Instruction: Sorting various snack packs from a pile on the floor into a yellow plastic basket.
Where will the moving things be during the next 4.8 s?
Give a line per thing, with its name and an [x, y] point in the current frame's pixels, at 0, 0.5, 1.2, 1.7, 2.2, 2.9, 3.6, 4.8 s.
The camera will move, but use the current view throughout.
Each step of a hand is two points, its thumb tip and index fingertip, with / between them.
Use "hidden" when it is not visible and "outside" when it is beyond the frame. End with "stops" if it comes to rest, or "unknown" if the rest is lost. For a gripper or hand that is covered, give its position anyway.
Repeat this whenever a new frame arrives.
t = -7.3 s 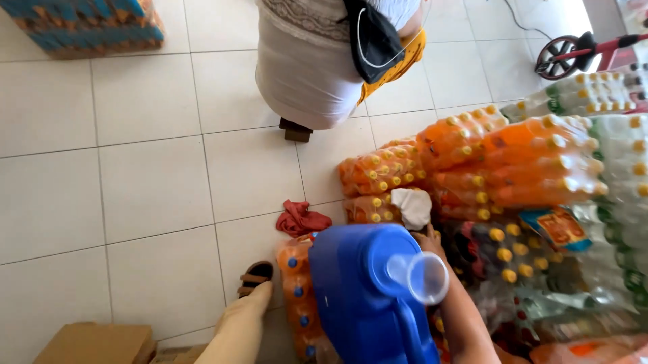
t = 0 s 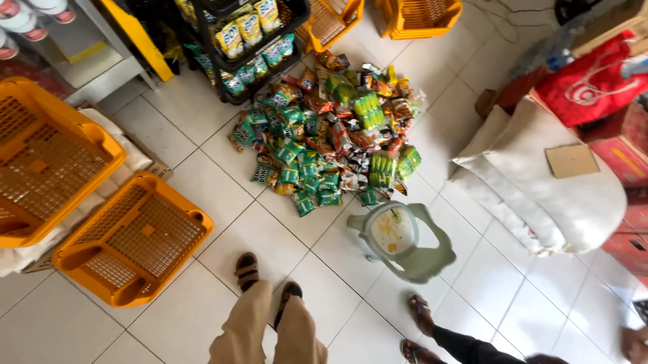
white cloth: hidden hidden hidden [263, 243] [360, 255] [344, 253] hidden hidden
yellow plastic basket: [134, 241] [134, 241] [134, 241] [134, 241] [134, 241] [134, 241] [134, 241] [147, 249]

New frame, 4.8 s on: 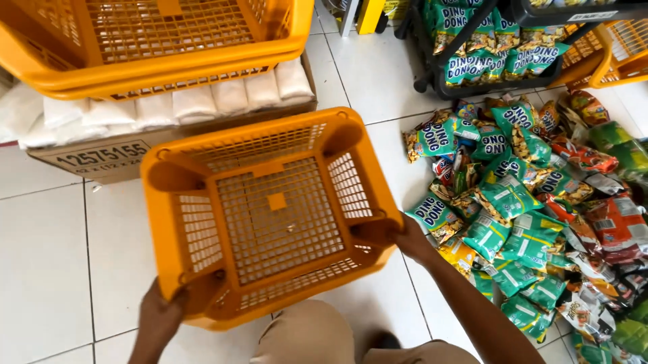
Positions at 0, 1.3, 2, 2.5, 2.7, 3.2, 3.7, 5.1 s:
yellow plastic basket: [273, 217] [330, 179] stops
green Ding Dong snack pack: [508, 197] [524, 139] [407, 152] [359, 150] [333, 140] [311, 151] [284, 158] [280, 143]
left hand: [184, 292]/[179, 281] [417, 153]/[401, 86] [407, 163]/[392, 138] [345, 130]/[334, 122] [306, 136]/[300, 131] [308, 176]/[289, 134] [281, 165]/[265, 159] [468, 264]/[458, 243]
right hand: [389, 234]/[386, 215] [550, 142]/[539, 132] [444, 174]/[453, 160] [372, 186]/[370, 152] [367, 160]/[359, 146] [318, 151]/[315, 133] [296, 155]/[300, 139] [475, 216]/[477, 205]

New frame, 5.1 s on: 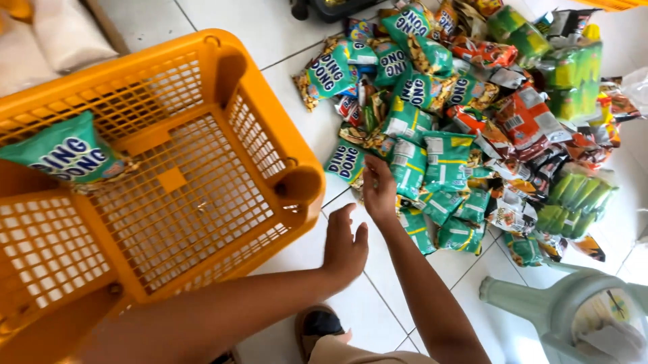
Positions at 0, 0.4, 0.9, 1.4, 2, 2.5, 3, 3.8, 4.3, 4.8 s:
green Ding Dong snack pack: [346, 162] [342, 171] [395, 173] [216, 120] [137, 169] [118, 171] [72, 184] stops
green Ding Dong snack pack: [407, 167] [407, 167] [407, 167] [407, 167] [407, 167] [407, 167] [407, 167] [404, 190] [398, 207] [274, 209]
left hand: [366, 228]/[355, 206] [338, 180]/[325, 184] [420, 196]/[382, 169] [129, 88]/[179, 116] [103, 162]/[110, 167] [126, 177]/[100, 186] [325, 208]/[318, 186] [390, 181]/[387, 184] [406, 213]/[390, 194] [243, 235]/[231, 206]
right hand: [369, 170]/[369, 156] [353, 166]/[359, 156] [412, 174]/[408, 164] [227, 127]/[236, 115] [145, 168]/[147, 159] [147, 175]/[143, 153] [339, 179]/[347, 159] [417, 198]/[419, 183] [413, 209]/[410, 192] [288, 217]/[284, 188]

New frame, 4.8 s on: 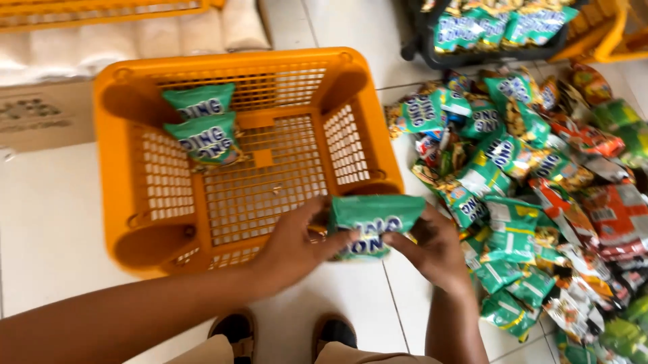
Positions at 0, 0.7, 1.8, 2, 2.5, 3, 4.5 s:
green Ding Dong snack pack: [373, 224] [205, 169] [211, 158] stops
green Ding Dong snack pack: [464, 292] [464, 292] [464, 292] [464, 292] [440, 271] [451, 285] [213, 196]
left hand: [357, 240]/[348, 209] [192, 166]/[191, 168] [403, 227]/[402, 212] [460, 253]/[454, 238] [402, 247]/[406, 257] [433, 267]/[434, 269] [208, 190]/[202, 187]
right hand: [387, 237]/[393, 210] [212, 172]/[217, 159] [397, 221]/[394, 194] [445, 246]/[450, 238] [420, 262]/[447, 257] [466, 285]/[456, 276] [238, 198]/[238, 194]

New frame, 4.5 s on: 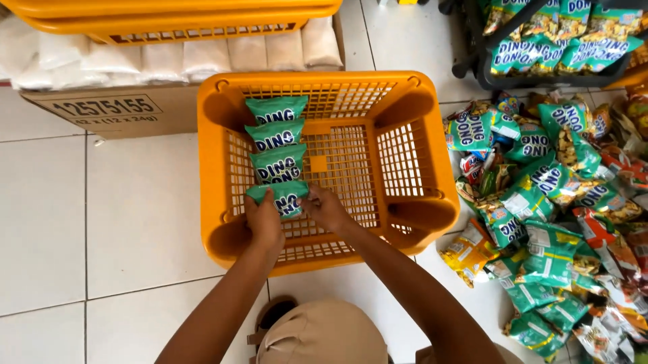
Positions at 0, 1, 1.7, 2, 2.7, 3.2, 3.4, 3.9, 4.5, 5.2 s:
green Ding Dong snack pack: [279, 198] [241, 183] [241, 183] [241, 183] [241, 183] [241, 183] [241, 183] [241, 183] [241, 183] hidden
green Ding Dong snack pack: [550, 253] [550, 253] [529, 246] [540, 263] [530, 259] [285, 205] [249, 222] [236, 234] [227, 206] [227, 206]
green Ding Dong snack pack: [526, 289] [526, 289] [526, 289] [526, 289] [526, 289] [526, 289] [526, 289] [526, 289] [526, 289] [471, 270]
left hand: [270, 190]/[264, 187] [451, 224]/[453, 219] [508, 237]/[504, 244] [528, 252]/[515, 239] [542, 253]/[527, 239] [267, 213]/[268, 203] [231, 228]/[234, 217] [226, 239]/[228, 233] [352, 237]/[356, 240] [456, 280]/[451, 279]
right hand: [298, 202]/[297, 197] [462, 234]/[466, 217] [505, 267]/[548, 260] [548, 286]/[547, 273] [531, 287]/[540, 250] [301, 230]/[303, 196] [264, 239]/[264, 213] [254, 251]/[260, 230] [375, 229]/[380, 216] [479, 288]/[496, 277]

